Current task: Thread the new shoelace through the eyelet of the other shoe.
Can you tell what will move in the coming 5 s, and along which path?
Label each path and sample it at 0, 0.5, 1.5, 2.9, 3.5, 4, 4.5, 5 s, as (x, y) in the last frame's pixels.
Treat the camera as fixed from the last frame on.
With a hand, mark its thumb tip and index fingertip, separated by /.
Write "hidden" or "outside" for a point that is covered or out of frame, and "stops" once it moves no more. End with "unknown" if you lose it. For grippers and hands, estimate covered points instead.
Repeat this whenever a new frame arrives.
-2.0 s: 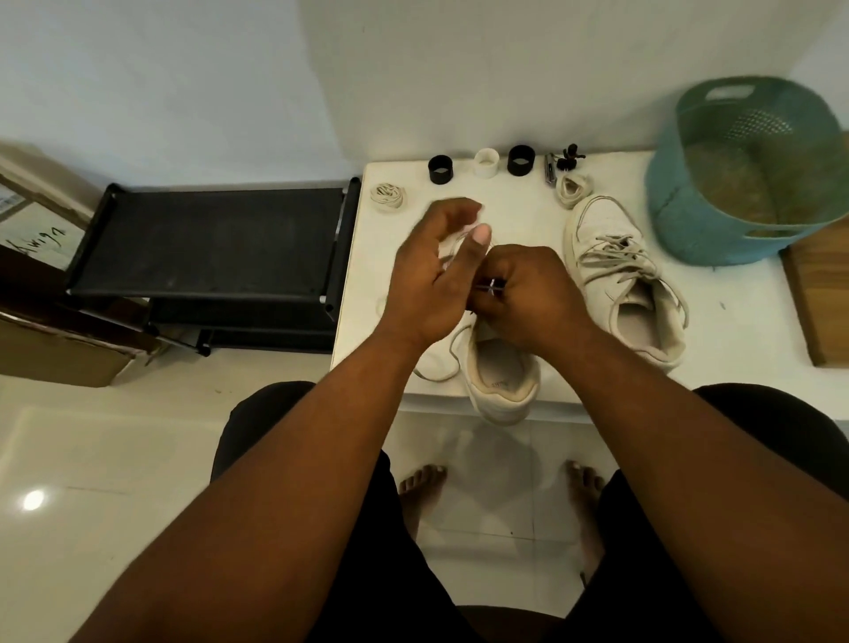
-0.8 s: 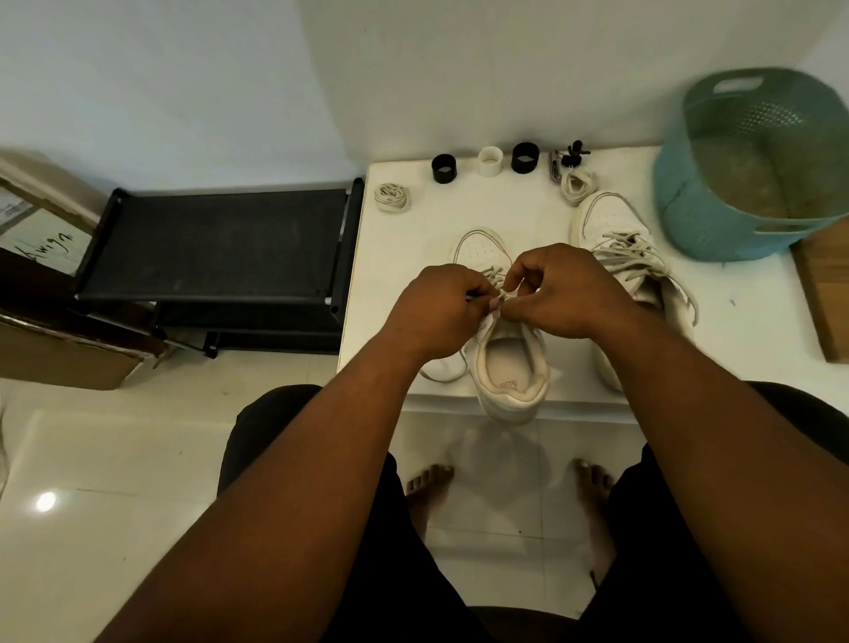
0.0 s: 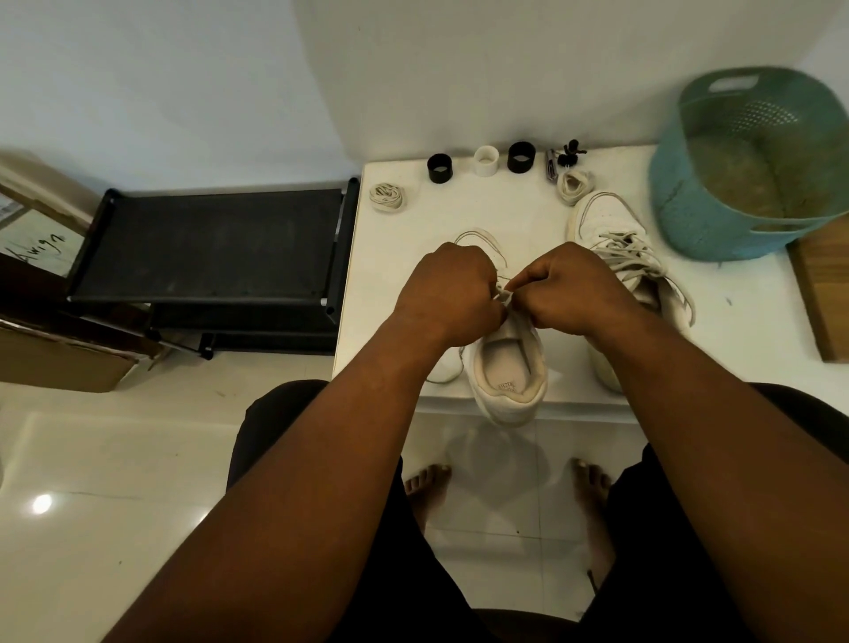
white sneaker: (500, 334) (502, 334) (490, 337) (492, 341) (491, 342) (494, 356) stops
long white shoelace: (503, 292) (501, 287) (491, 301) (491, 306) (503, 316) (527, 302) (513, 296) (510, 304)
left hand: (498, 300)/(483, 303) (494, 299)/(495, 307) (473, 325)/(417, 261) (479, 339)/(415, 277) (480, 324)/(425, 264) (506, 279)/(518, 289) (476, 268)/(477, 249) (478, 271)/(476, 250)
right hand: (522, 299)/(502, 297) (506, 298)/(498, 293) (513, 304)/(520, 310) (521, 312)/(549, 266) (569, 235)/(581, 207) (545, 281)/(557, 192) (549, 271)/(540, 245) (525, 295)/(521, 298)

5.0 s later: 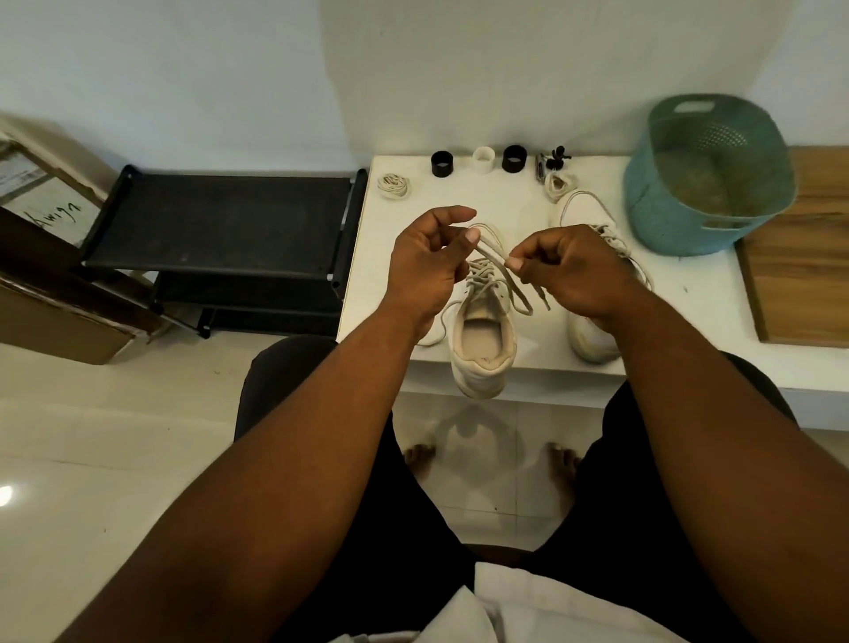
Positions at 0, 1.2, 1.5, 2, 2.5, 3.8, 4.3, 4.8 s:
long white shoelace: (499, 268) (502, 278) (487, 274) (472, 284) (469, 284) (444, 279) (455, 278) (467, 270)
left hand: (473, 239)/(473, 221) (488, 256)/(485, 252) (479, 294)/(464, 283) (451, 302)/(451, 253) (453, 296)/(451, 267) (308, 176)/(329, 180) (417, 254)/(420, 257) (438, 255)/(430, 269)
right hand: (511, 261)/(508, 263) (568, 178)/(555, 231) (496, 243)/(495, 253) (477, 288)/(473, 287) (469, 292)/(468, 292) (487, 309)/(520, 247) (486, 295)/(505, 238) (494, 257)/(495, 285)

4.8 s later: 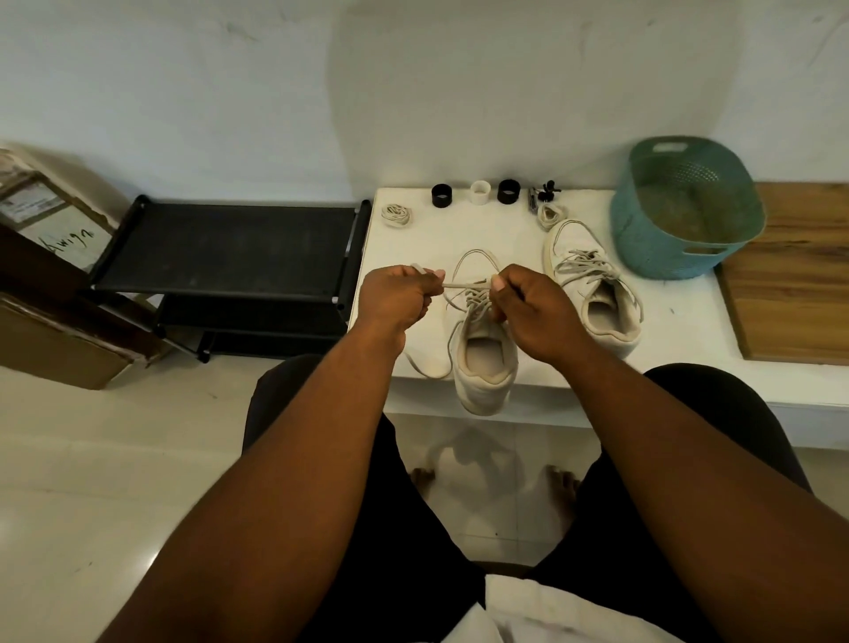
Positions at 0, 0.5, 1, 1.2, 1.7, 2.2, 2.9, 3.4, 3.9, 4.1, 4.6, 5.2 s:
white sneaker: (482, 331) (482, 331) (482, 331) (485, 333) (487, 332) (488, 331) (485, 331) (484, 333) (484, 332) (484, 332) (477, 335) (476, 353)
long white shoelace: (468, 292) (485, 312) (485, 295) (483, 299) (487, 303) (486, 304) (494, 301) (485, 301) (486, 302) (491, 302) (486, 305) (487, 318)
left hand: (441, 278)/(434, 291) (497, 270)/(504, 286) (484, 294)/(483, 300) (475, 301)/(477, 308) (490, 322)/(489, 325) (486, 316)/(494, 321) (490, 337)/(461, 293) (471, 327)/(439, 265) (470, 324)/(442, 267) (472, 317)/(441, 268) (462, 334)/(452, 311) (463, 283)/(455, 292)
right hand: (494, 279)/(495, 305) (488, 290)/(477, 291) (492, 295)/(490, 286) (489, 327)/(506, 313) (501, 322)/(504, 324) (499, 321)/(502, 318) (552, 275)/(551, 272) (517, 305)/(542, 318) (512, 323)/(538, 338) (552, 287)/(566, 306) (546, 320)/(554, 315) (555, 300)/(580, 327)

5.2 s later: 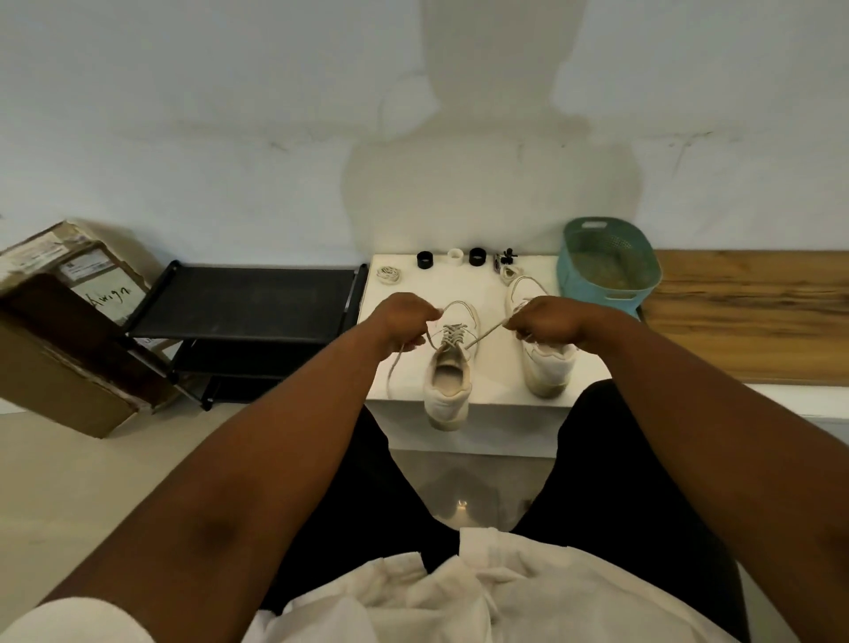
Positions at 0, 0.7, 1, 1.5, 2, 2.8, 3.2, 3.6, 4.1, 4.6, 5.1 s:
long white shoelace: (456, 338) (449, 313) (452, 304) (453, 295) (455, 293) (462, 309) (459, 301) (457, 284) (454, 329) (453, 343) (451, 341)
left hand: (439, 314)/(433, 321) (436, 184)/(440, 192) (448, 166)/(445, 161) (458, 152)/(456, 153) (479, 139)/(475, 141) (470, 203)/(481, 215) (460, 203)/(474, 214) (399, 219)/(404, 219) (331, 281)/(341, 284) (374, 340)/(368, 318) (442, 360)/(442, 339)
right hand: (503, 323)/(522, 341) (473, 198)/(476, 213) (473, 176)/(469, 174) (470, 156)/(475, 146) (471, 164)/(461, 165) (493, 206)/(485, 214) (488, 192)/(474, 200) (512, 214)/(514, 215) (610, 290)/(607, 280) (537, 312)/(556, 283) (464, 355)/(470, 351)

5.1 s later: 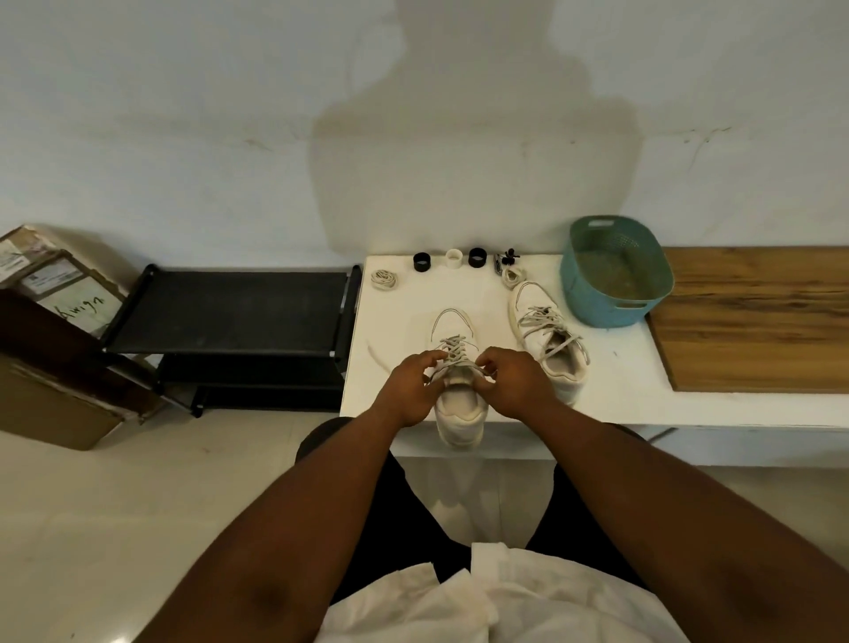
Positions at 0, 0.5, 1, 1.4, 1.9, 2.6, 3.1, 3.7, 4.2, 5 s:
long white shoelace: (455, 359) (449, 354) (448, 353) (447, 344) (465, 329) (475, 329) (474, 342) (476, 345) (462, 360) (477, 338)
left hand: (446, 381)/(446, 357) (459, 385)/(431, 375) (421, 368)/(424, 375) (409, 343)/(419, 357) (451, 306)/(458, 314) (458, 340)/(444, 319) (453, 340)/(458, 324) (449, 337)/(458, 342) (404, 371)/(411, 372) (435, 399)/(436, 364)
right hand: (470, 377)/(476, 370) (486, 360)/(486, 368) (490, 356)/(491, 363) (505, 360)/(507, 370) (453, 305)/(449, 313) (465, 340)/(457, 335) (467, 342)/(466, 348) (471, 336)/(471, 336) (525, 357)/(525, 357) (484, 381)/(479, 378)

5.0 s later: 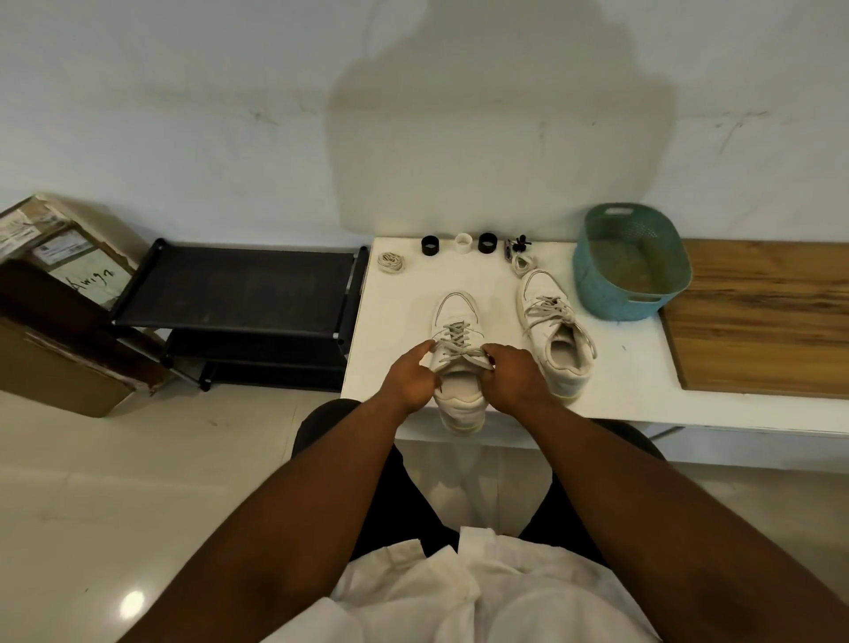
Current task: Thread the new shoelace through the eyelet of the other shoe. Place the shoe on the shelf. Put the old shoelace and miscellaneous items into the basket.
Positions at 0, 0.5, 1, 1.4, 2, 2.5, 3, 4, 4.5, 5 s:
white sneaker: (459, 361) (462, 360) (471, 341) (458, 339) (302, 251) (256, 286) (266, 284) stops
white sneaker: (554, 333) (556, 336) (524, 343) (508, 341) (346, 245) (295, 281) (311, 285) stops
coiled off-white shoelace: (390, 262) (390, 262) (390, 262) (390, 262) (390, 262) (390, 262) (390, 262) (395, 249) (562, 190) (601, 258)
left hand: (435, 387)/(439, 351) (458, 379)/(439, 396) (473, 345)/(450, 354) (444, 360)/(439, 361) (285, 275)/(294, 258) (236, 293)/(243, 290) (236, 265)/(235, 258) unknown
right hand: (486, 371)/(481, 368) (570, 348)/(590, 336) (531, 363)/(541, 352) (523, 360)/(533, 365) (362, 266)/(376, 275) (302, 292)/(309, 295) (320, 264)/(333, 283) (400, 244)/(404, 244) (569, 184)/(569, 184) (610, 248)/(630, 249)

